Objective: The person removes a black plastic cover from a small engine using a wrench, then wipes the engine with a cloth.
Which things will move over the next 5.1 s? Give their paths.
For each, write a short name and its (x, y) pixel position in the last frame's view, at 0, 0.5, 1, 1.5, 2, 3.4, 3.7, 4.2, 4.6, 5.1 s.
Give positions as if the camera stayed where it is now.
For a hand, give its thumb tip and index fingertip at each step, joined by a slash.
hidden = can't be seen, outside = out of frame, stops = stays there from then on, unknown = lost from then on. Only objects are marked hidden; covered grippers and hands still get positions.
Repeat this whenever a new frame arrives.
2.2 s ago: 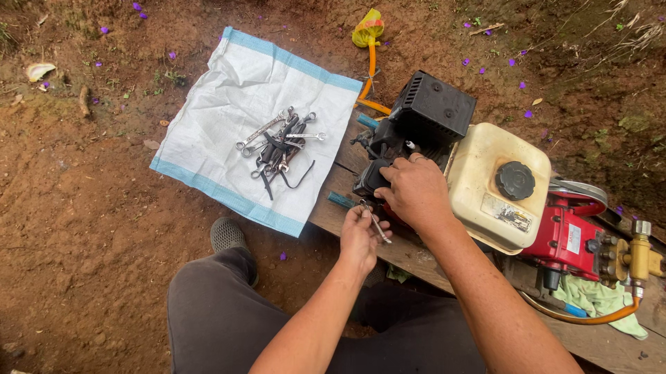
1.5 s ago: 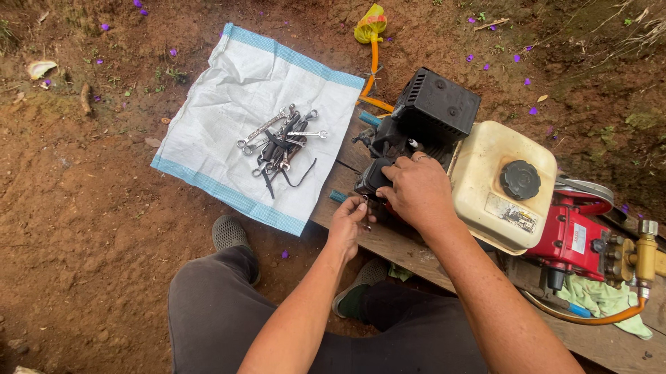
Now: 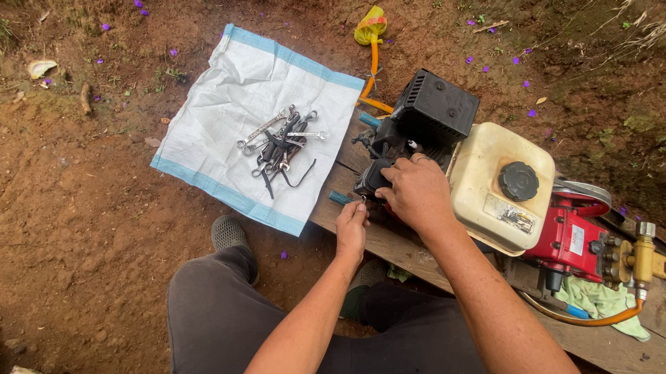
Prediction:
silver combination wrench: (361, 211) (368, 216) (369, 223) (352, 202) stops

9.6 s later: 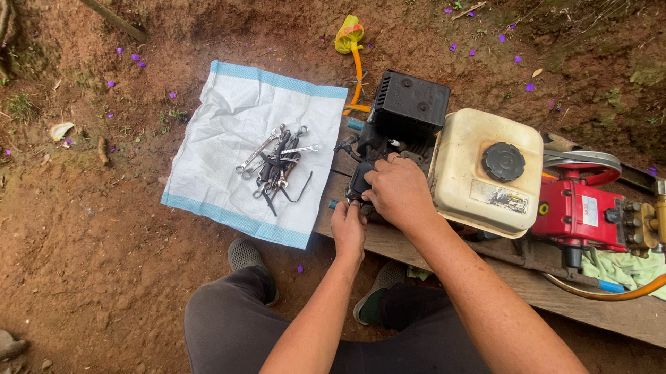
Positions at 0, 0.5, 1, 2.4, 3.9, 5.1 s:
silver combination wrench: (347, 209) (346, 208) (347, 209) (345, 207) (344, 204) (330, 208)
left hand: (356, 202)/(360, 208) (357, 202)/(359, 205) (358, 204)/(360, 206) (357, 202)/(355, 204) (351, 201)/(354, 206) (334, 206)/(341, 206)
right hand: (366, 198)/(374, 185) (365, 197)/(374, 186) (366, 198)/(375, 186) (366, 200)/(374, 187) (368, 214)/(358, 212) (367, 207)/(358, 208)

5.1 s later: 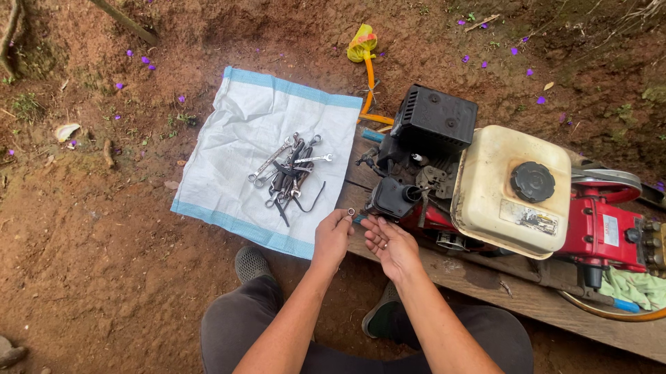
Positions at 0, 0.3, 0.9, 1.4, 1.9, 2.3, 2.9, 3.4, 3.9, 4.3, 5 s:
silver combination wrench: (344, 218) (344, 219) (346, 222) (344, 222) (343, 222) (344, 222) (343, 221) (344, 222) (343, 219) (349, 198) (345, 181)
left hand: (349, 217)/(356, 217) (348, 218)/(355, 220) (348, 221)/(355, 222) (348, 222)/(354, 223) (348, 222)/(354, 225) (347, 222)/(353, 224) (347, 223)/(353, 224) (347, 223)/(353, 226) (346, 219)/(351, 219) (358, 199)/(357, 195) (353, 199)/(361, 200)
right hand: (382, 218)/(372, 218) (380, 221)/(376, 222) (386, 221)/(382, 223) (381, 219)/(372, 220) (381, 218)/(373, 219) (382, 218)/(370, 219) (382, 218)/(372, 218) (380, 218)/(370, 218) (383, 234)/(378, 234) (379, 228)/(381, 237) (385, 217)/(402, 186)

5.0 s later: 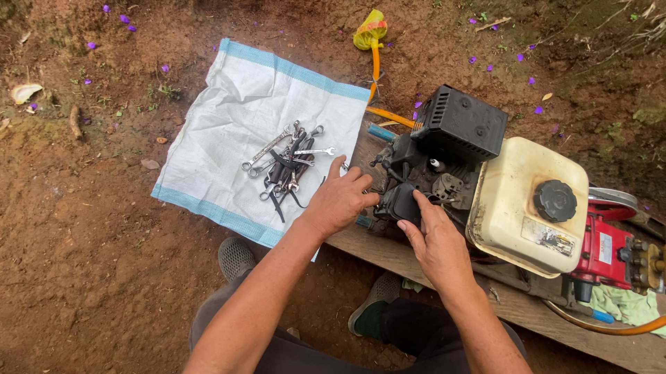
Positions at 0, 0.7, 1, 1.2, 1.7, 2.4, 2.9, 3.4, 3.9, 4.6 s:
silver combination wrench: (355, 182) (357, 184) (351, 195) (352, 192) (364, 187) (360, 190) (365, 193) (365, 196) (363, 207) (364, 211)
left hand: (362, 202)/(371, 203) (363, 191)/(367, 187) (357, 210)/(367, 205) (352, 202)/(369, 203) (361, 203)/(365, 205) (363, 206)/(367, 206) (360, 207)/(367, 207) (375, 209)/(373, 203) (374, 215)/(369, 211) (370, 218)/(365, 213)

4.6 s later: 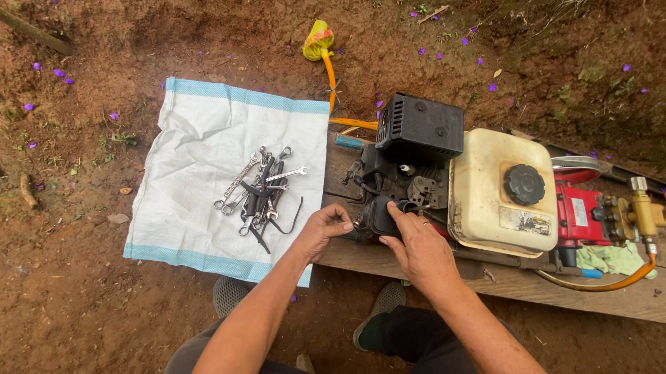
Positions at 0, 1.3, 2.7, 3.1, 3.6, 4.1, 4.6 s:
silver combination wrench: (346, 220) (341, 201) (340, 219) (336, 208) (339, 202) (342, 220) (336, 216)
left hand: (352, 226)/(347, 222) (355, 218)/(356, 218) (328, 225)/(342, 222) (337, 223)/(345, 225) (353, 221)/(352, 221) (337, 223)/(347, 220) (330, 223)/(344, 221)

